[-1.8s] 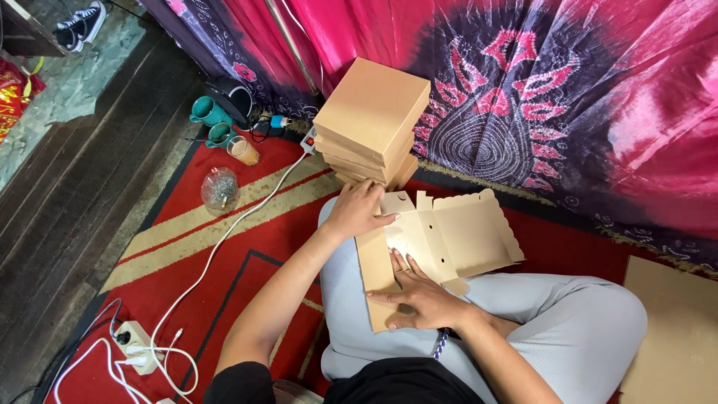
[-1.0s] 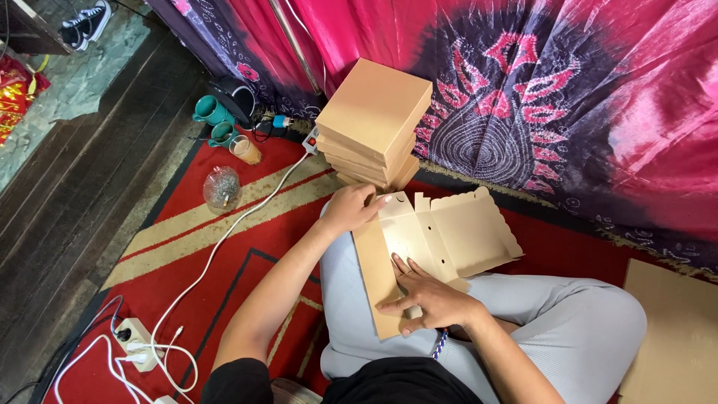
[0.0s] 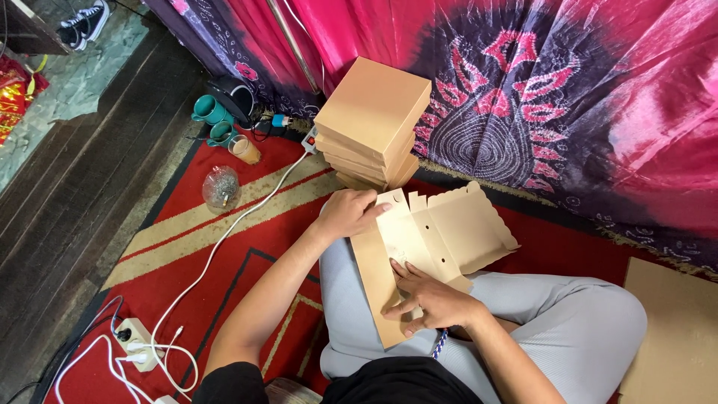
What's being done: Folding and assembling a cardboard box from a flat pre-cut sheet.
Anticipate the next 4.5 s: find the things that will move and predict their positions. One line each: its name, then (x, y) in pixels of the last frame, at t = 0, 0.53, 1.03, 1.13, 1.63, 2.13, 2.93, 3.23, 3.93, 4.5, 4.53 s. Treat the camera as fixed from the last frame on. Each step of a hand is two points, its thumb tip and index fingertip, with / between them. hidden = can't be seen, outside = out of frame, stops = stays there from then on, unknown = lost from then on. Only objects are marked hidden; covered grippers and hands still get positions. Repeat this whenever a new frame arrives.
left hand: (384, 202)/(364, 210) (356, 213)/(359, 213) (360, 208)/(354, 213) (358, 207)/(348, 209) (342, 200)/(343, 200) (342, 210)/(345, 213) (348, 218)/(347, 210) (345, 219)/(342, 217) (348, 223)/(336, 230) (354, 226)/(340, 201) (353, 225)/(340, 199)
right hand: (408, 340)/(386, 317) (414, 342)/(378, 292) (400, 340)/(371, 295) (402, 338)/(372, 293) (403, 336)/(374, 292) (408, 334)/(378, 294) (399, 326)/(376, 291) (387, 324)/(368, 286) (357, 309)/(354, 267) (342, 293)/(348, 250) (341, 294)/(347, 251)

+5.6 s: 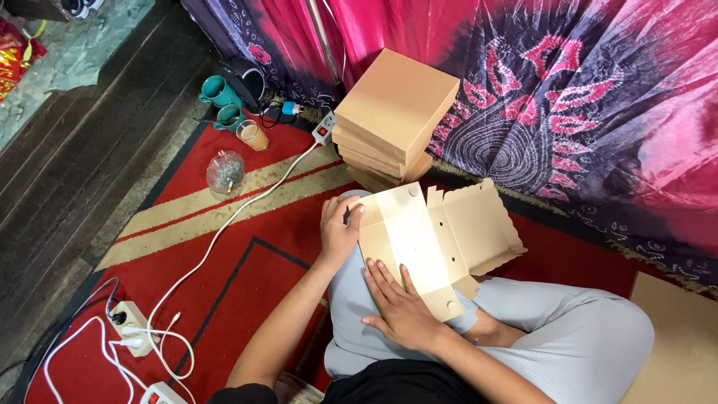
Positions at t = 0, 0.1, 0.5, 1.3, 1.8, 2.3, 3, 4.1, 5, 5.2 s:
left hand: (362, 209)/(358, 198) (362, 208)/(358, 198) (363, 206)/(359, 197) (362, 206)/(359, 197) (361, 208)/(358, 198) (359, 207)/(358, 198) (359, 209)/(357, 199) (357, 206)/(349, 192) (364, 210)/(361, 196) (370, 224)/(356, 196)
right hand: (363, 316)/(366, 271) (360, 309)/(364, 264) (351, 291)/(360, 247) (345, 281)/(358, 237) (363, 319)/(368, 273) (368, 318)/(369, 274) (357, 301)/(364, 256) (355, 301)/(364, 254) (359, 314)/(368, 266) (362, 322)/(369, 273)

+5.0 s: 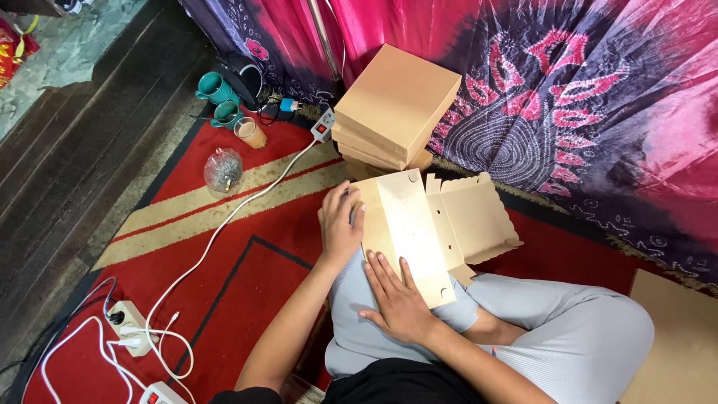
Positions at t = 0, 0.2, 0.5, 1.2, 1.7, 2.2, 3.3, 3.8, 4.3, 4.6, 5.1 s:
left hand: (364, 207)/(360, 192) (369, 220)/(355, 192) (376, 247)/(358, 215) (372, 237)/(353, 207) (393, 302)/(374, 256) (402, 329)/(375, 255) (393, 303)/(361, 236) (394, 303)/(361, 233) (385, 262)/(352, 205) (393, 302)/(364, 239) (397, 322)/(369, 245)
right hand: (359, 311)/(368, 264) (362, 320)/(369, 270) (373, 322)/(372, 279) (389, 312)/(376, 280) (399, 302)/(390, 267) stops

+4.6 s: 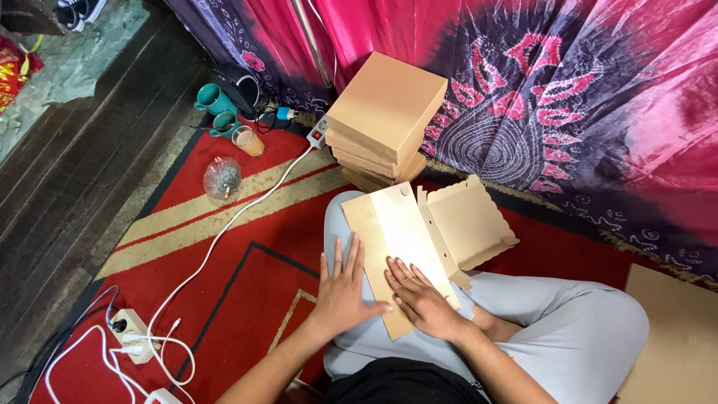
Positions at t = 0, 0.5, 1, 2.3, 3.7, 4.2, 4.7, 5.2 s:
left hand: (390, 306)/(360, 244) (394, 325)/(365, 249) (365, 250)/(351, 201) (386, 308)/(357, 235) (392, 328)/(362, 251) (373, 276)/(350, 207) (397, 330)/(363, 250) (390, 295)/(349, 231)

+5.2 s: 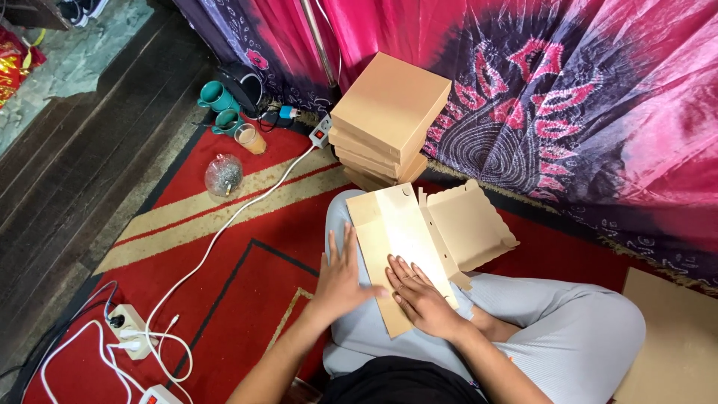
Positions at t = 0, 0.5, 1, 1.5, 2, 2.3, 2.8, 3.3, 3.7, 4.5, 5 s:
left hand: (391, 292)/(351, 229) (378, 250)/(340, 210) (392, 302)/(350, 253) (401, 329)/(355, 258) (383, 277)/(345, 235) (367, 228)/(335, 200) (364, 216)/(341, 192) (364, 216)/(341, 192) (364, 215)/(341, 193) (370, 222)/(341, 192) (371, 223)/(341, 193)
right hand: (397, 298)/(385, 268) (397, 297)/(386, 268) (399, 296)/(386, 266) (398, 297)/(386, 268) (398, 296)/(385, 267) (391, 306)/(378, 283) (375, 327)/(370, 289) (365, 308)/(371, 263) (380, 336)/(377, 291) (363, 306)/(364, 264) (359, 298)/(367, 255)

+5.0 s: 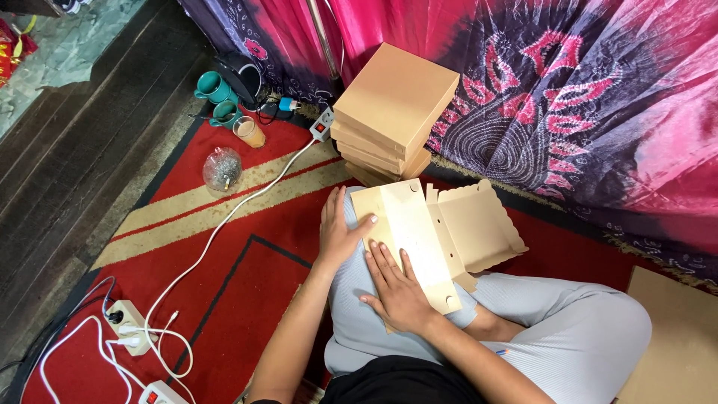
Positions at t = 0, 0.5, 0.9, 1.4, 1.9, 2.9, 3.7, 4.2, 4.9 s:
left hand: (373, 219)/(343, 188) (368, 213)/(342, 188) (359, 204)/(344, 187) (354, 197)/(345, 184) (369, 243)/(346, 215) (361, 222)/(356, 195) (359, 207)/(353, 186) (378, 245)/(352, 212) (375, 227)/(360, 197)
right hand: (361, 296)/(369, 253) (368, 324)/(374, 275) (371, 335)/(374, 285) stops

